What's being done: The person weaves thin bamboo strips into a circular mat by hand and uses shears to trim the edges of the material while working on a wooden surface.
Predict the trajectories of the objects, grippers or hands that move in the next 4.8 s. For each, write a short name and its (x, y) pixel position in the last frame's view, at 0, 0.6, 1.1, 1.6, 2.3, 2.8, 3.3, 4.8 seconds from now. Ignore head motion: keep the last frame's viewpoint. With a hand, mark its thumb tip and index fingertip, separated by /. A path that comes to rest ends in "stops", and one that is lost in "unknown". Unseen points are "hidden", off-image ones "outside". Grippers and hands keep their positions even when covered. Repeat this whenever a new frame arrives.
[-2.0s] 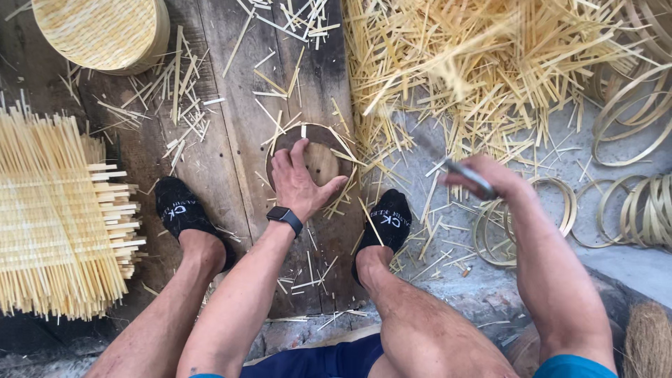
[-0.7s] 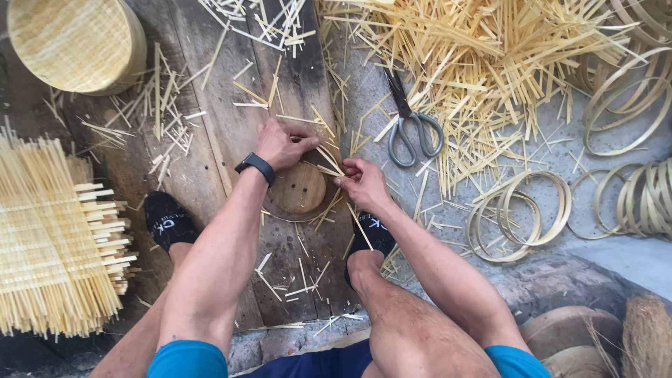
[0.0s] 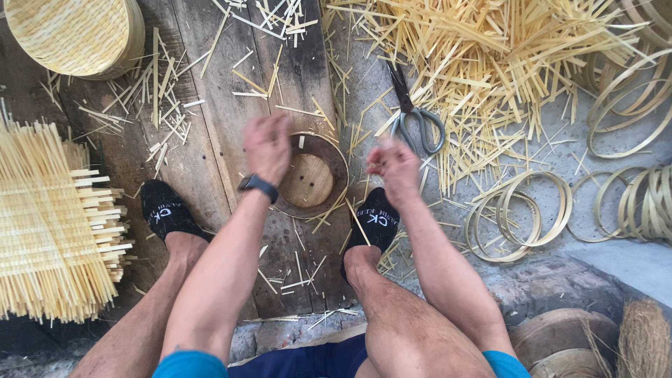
round wooden mold with knob: (306, 176) (306, 184) (306, 170) (304, 161) (376, 144) (410, 157) (408, 154) (257, 167)
round woven bamboo tray: (306, 175) (307, 186) (306, 171) (287, 159) (263, 160) (254, 143) (43, 7) (72, 32)
woven bamboo strip mat: (27, 218) (27, 218) (27, 218) (27, 218) (27, 218) (27, 218) (27, 218) (6, 238)
left hand: (287, 119)/(284, 116) (270, 164)/(267, 162) (281, 191)/(287, 192) (281, 178)/(266, 146) (210, 139)/(224, 155) (298, 171)/(295, 153) (86, 72)/(91, 57) (96, 214)/(91, 205)
right hand: (376, 148)/(369, 152) (346, 180)/(346, 178) (337, 187)/(337, 197) (314, 191)/(348, 133) (379, 163)/(412, 127) (401, 169)/(447, 137) (402, 166)/(446, 132) (338, 188)/(338, 184)

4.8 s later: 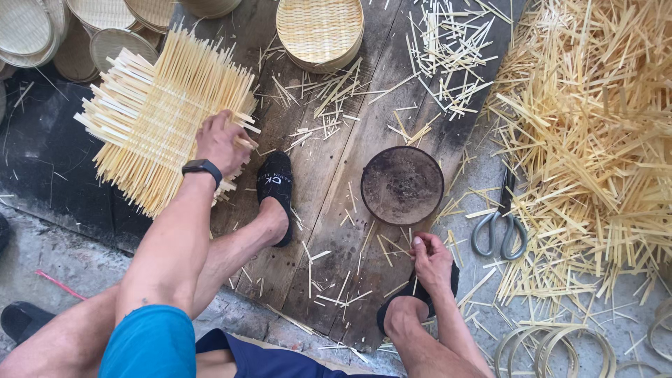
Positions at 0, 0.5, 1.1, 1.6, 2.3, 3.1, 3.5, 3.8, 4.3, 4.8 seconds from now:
woven bamboo strip mat: (176, 121) (306, 83) (411, 186) (409, 180) (409, 176) (420, 168) (418, 183) stops
thin bamboo hoop: (575, 357) (575, 357) (575, 357) (575, 357) (575, 357) (622, 347) (474, 265) (451, 281) (442, 284) (427, 247)
left hand: (245, 144)/(247, 137) (347, 184)/(355, 194) (382, 207)/(369, 172) (381, 207)/(370, 177) (386, 222)/(410, 199) (413, 230)/(419, 189) (461, 214)/(464, 220) (442, 192)/(453, 237) (439, 184)/(426, 226) (420, 189)/(420, 202)
right hand: (416, 239)/(415, 236) (454, 236)/(435, 223) (445, 241)/(472, 237) (419, 225)/(443, 208) (495, 269)/(508, 262) (570, 355)/(570, 353) (484, 279)/(515, 264) (460, 246)/(475, 236) (443, 230)/(447, 220) (493, 234)/(469, 239)

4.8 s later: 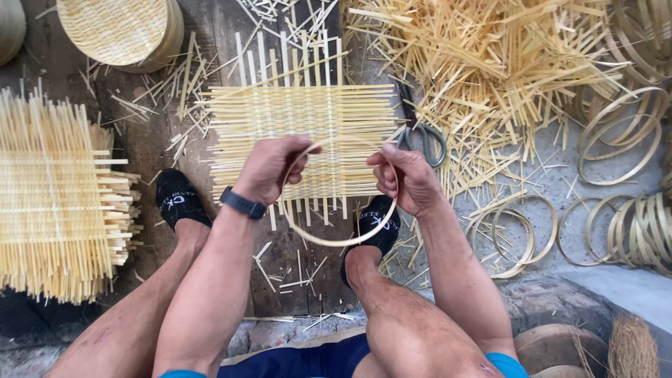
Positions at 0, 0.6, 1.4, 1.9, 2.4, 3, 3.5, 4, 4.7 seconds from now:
woven bamboo strip mat: (296, 136) (296, 136) (296, 136) (296, 136) (296, 136) (296, 136) (296, 136) (297, 122) (296, 137)
thin bamboo hoop: (340, 191) (335, 181) (312, 146) (305, 139) (308, 140) (307, 140) (306, 143) (303, 136) (302, 145)
left hand: (303, 138)/(312, 151) (293, 133)/(285, 157) (270, 148)/(262, 130) (266, 143)/(261, 136) (265, 141)/(257, 136) (265, 141)/(260, 136) (265, 142)/(261, 139) (295, 95)/(295, 90) (296, 91)/(297, 94)
right hand: (391, 148)/(374, 163) (389, 139)/(392, 171) (359, 142)/(366, 129) (351, 132)/(353, 125) (352, 132)/(353, 124) (351, 132)/(353, 125) (349, 136)/(354, 130) (288, 176)/(276, 140) (314, 90)/(322, 105)

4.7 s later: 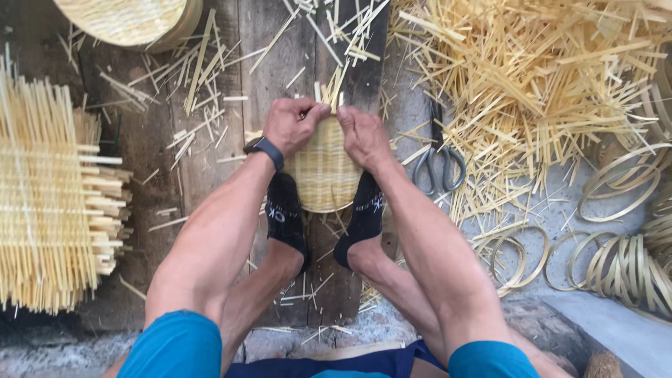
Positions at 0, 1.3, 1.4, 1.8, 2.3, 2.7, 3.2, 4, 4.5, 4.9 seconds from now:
large metal shears: (437, 144) (433, 146) (433, 148) (415, 206) (391, 170) (395, 165) (395, 169) (395, 167) (393, 157) (401, 165)
round wooden mold with knob: hidden (324, 184) (328, 181) (334, 179) (342, 171) (344, 173) (344, 183) (341, 181) (344, 187) (337, 189)
woven bamboo strip mat: (323, 160) (325, 183) (330, 180) (336, 182) (343, 173) (344, 177) (344, 186) (337, 181) (342, 184) (336, 187)
left hand: (324, 106)/(322, 107) (344, 198)/(320, 159) (353, 200)/(332, 154) (348, 196)/(362, 154) (352, 196)/(352, 151) (347, 205)/(361, 162) (339, 212)/(365, 177) (360, 199)/(353, 159) (347, 217)/(364, 185) (331, 219)/(358, 191)
right hand: (342, 105)/(346, 119) (422, 187)/(445, 170) (421, 186)/(444, 168) (408, 218)/(422, 216) (397, 188)/(414, 179) (400, 177)/(419, 166) (408, 185)/(420, 170) (403, 179)/(422, 167) (402, 175)/(420, 162) (415, 189)/(431, 164)

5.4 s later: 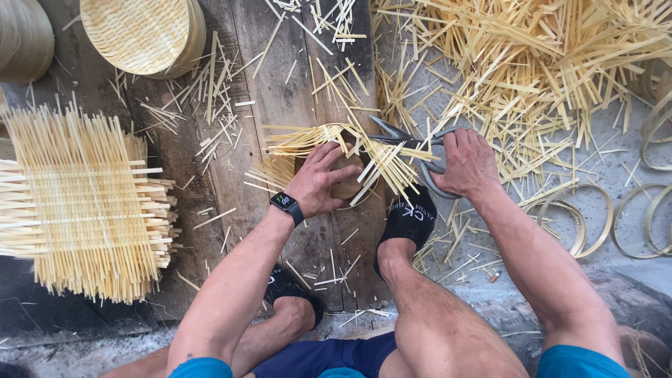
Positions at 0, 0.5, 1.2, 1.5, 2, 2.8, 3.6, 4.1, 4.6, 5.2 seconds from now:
large metal shears: (416, 145) (384, 134) (399, 140) (403, 133) (408, 138) (401, 149) (410, 136) (395, 141) (399, 147) (395, 141)
round wooden mold with knob: (338, 173) (341, 171) (337, 157) (339, 154) (338, 154) (343, 156) (353, 158) (357, 162) (354, 164) (354, 171)
woven bamboo strip mat: (336, 171) (338, 168) (337, 155) (338, 152) (338, 152) (343, 153) (353, 158) (356, 162) (354, 164) (353, 171)
thin bamboo hoop: hidden hidden hidden hidden hidden (343, 155) (353, 158) (356, 162) (354, 164) (353, 171)
left hand: (338, 203)/(359, 170) (335, 198)/(361, 169) (356, 178)/(326, 131) (355, 182)/(337, 130) (362, 174)/(343, 132) (365, 174)/(346, 134) (360, 191)/(368, 149) (366, 189)/(363, 142) (361, 195)/(367, 149) (355, 205)/(373, 163)
right hand: (424, 170)/(448, 143) (413, 137)/(416, 126) (424, 155)/(430, 140) (419, 157)/(433, 132) (417, 155)/(434, 131) (403, 166)/(430, 148) (417, 148)/(439, 130) (415, 155)/(435, 128) (412, 163)/(435, 139) (416, 156)/(437, 153)

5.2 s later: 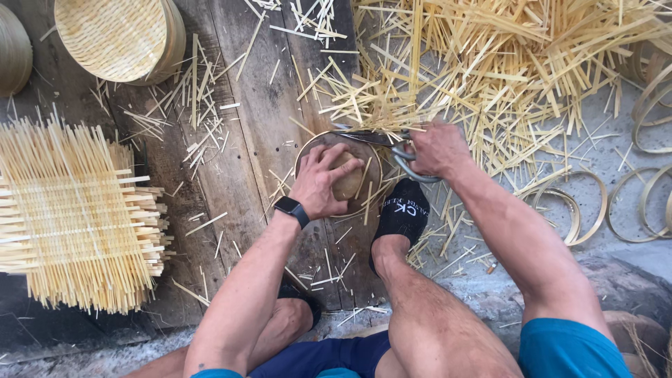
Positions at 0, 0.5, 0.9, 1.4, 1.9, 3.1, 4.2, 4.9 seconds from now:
large metal shears: (385, 140) (384, 147) (440, 109) (449, 108) (449, 108) (449, 108) (400, 143) (432, 133)
left hand: (346, 206)/(362, 163) (338, 216)/(365, 178) (353, 201)/(351, 159) (337, 130)/(328, 129) (301, 132)/(302, 132) (301, 189)/(294, 185) (339, 192)/(349, 147) (303, 130)/(302, 134)
right hand: (406, 154)/(427, 150) (400, 162)/(422, 136) (442, 132)/(466, 123) (372, 163)/(376, 162) (377, 172)/(384, 166) (385, 176)/(386, 180) (414, 156)/(430, 141) (418, 163)/(448, 138)

